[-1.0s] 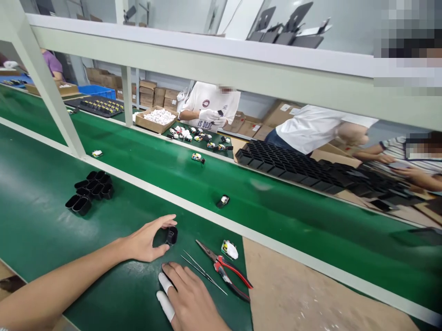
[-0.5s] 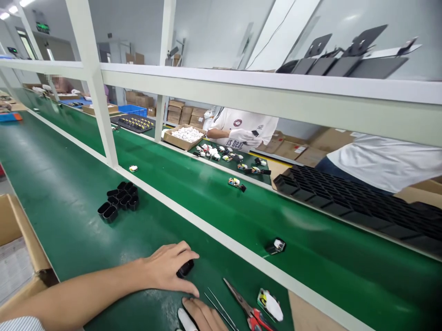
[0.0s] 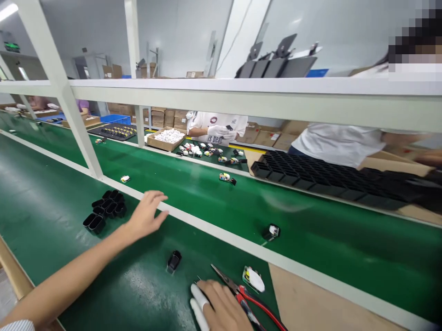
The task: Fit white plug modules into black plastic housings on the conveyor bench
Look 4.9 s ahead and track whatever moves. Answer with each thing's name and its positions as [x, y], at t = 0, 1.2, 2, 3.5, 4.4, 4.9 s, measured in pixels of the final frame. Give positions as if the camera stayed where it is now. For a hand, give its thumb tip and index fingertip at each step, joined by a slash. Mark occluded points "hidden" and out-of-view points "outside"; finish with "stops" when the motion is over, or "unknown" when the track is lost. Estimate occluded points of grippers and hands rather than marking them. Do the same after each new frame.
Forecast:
black plastic housing: [174, 261] [174, 261] [171, 261] [178, 282] [175, 276] [175, 281]
white plug module: [125, 178] [203, 321] [187, 292] [191, 285] [180, 272] [187, 283]
metal tweezers: [200, 279] [200, 279] [200, 279] [200, 279] [207, 289] [203, 291]
left hand: [164, 208]/[167, 197] outside/[208, 297] [168, 275]/[180, 246] [178, 290]/[190, 266] [175, 282]/[186, 257] [180, 295]/[189, 260]
right hand: [211, 302]/[196, 298] [223, 294]/[212, 285] [197, 304]/[189, 281] [196, 304]/[195, 275] [225, 309]/[213, 305] [219, 309]/[207, 315]

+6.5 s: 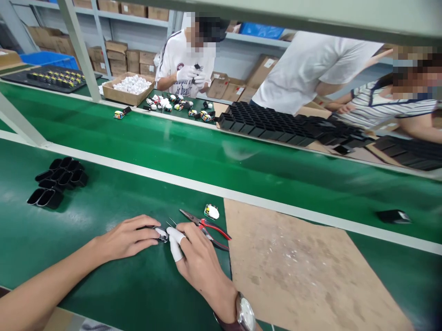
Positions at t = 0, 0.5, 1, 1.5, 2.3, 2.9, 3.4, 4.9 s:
black plastic housing: [157, 234] [152, 217] [169, 214] [155, 155] [197, 167] stops
white plug module: [162, 234] [148, 216] [154, 173] [158, 150] [198, 164] stops
black plastic housing: [49, 199] [49, 199] [49, 199] [49, 199] [42, 203] [121, 208] [151, 205] [145, 206]
metal tweezers: [174, 226] [185, 236] stops
left hand: [152, 241]/[160, 237] [148, 212]/[148, 209] [153, 201]/[148, 194] [150, 160]/[148, 145] [57, 202]/[39, 195] [120, 213]/[118, 215] [157, 217]/[152, 190] [151, 211]/[155, 193]
right hand: [182, 242]/[172, 241] [165, 250]/[161, 248] [148, 265]/[149, 266] [155, 259]/[159, 262] [153, 260]/[149, 255] [157, 257]/[151, 255] [155, 261]/[153, 257] [154, 259]/[150, 253]

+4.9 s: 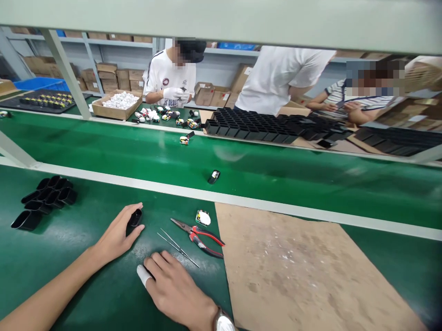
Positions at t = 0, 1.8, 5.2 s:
left hand: [141, 223]/[143, 204] [121, 199]/[124, 201] [128, 211]/[130, 200]

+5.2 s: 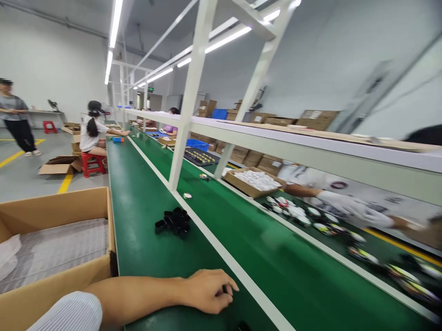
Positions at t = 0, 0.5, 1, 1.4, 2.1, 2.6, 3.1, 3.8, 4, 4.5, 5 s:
black plastic housing: [242, 327] [242, 327] [242, 327] [242, 327] [242, 327] [242, 327] [242, 327] outside outside outside outside
white plug module: [187, 196] [187, 196] [214, 209] [226, 217] outside outside outside outside outside outside outside
left hand: [229, 301]/[237, 291] [228, 269]/[233, 264] [212, 208]/[209, 203] [214, 215]/[217, 206] outside outside outside outside outside outside outside

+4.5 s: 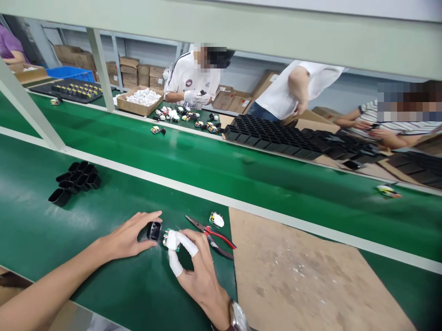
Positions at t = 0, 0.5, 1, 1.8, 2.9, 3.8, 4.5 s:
black plastic housing: [154, 231] [155, 236] [157, 237] [154, 239] [146, 238] [155, 235] [152, 238]
white plug module: [171, 240] [167, 240] [168, 239] [163, 235] [152, 235] [159, 233] [156, 237]
metal tweezers: [198, 248] [198, 248] [198, 248] [198, 248] [198, 248] [178, 232] [168, 243]
left hand: [152, 240]/[161, 211] [155, 244]/[166, 218] [156, 243]/[166, 217] [157, 246]/[167, 223] [151, 245]/[163, 216] [154, 243]/[160, 241] [161, 259]/[160, 229]
right hand: [178, 249]/[175, 234] [174, 251]/[174, 231] [172, 250]/[172, 230] [166, 254]/[164, 243] [162, 246]/[153, 233] [183, 240]/[178, 232] [180, 255]/[176, 265]

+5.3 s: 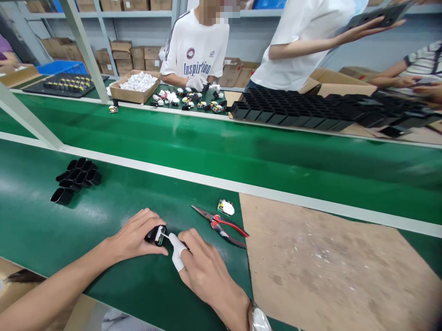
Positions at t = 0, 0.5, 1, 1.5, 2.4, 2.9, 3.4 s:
black plastic housing: [155, 235] [156, 232] [159, 224] [149, 210] [163, 154] stops
white plug module: [160, 235] [160, 231] [161, 222] [162, 192] [163, 151] stops
black plastic housing: [62, 196] [62, 196] [62, 196] [62, 196] [62, 196] [59, 199] [131, 208]
metal tweezers: [173, 240] [175, 233] [182, 219] [198, 232] stops
left hand: [167, 255]/[166, 225] [165, 248]/[166, 220] [156, 235]/[159, 226] [141, 196]/[139, 202] [149, 167]/[145, 153] [69, 192]/[54, 178] [132, 211]/[135, 194]
right hand: [185, 251]/[183, 261] [192, 244]/[188, 253] [193, 232]/[185, 227] [157, 259]/[163, 261] [153, 263]/[159, 261] [160, 259]/[161, 265] [159, 268]/[158, 260]

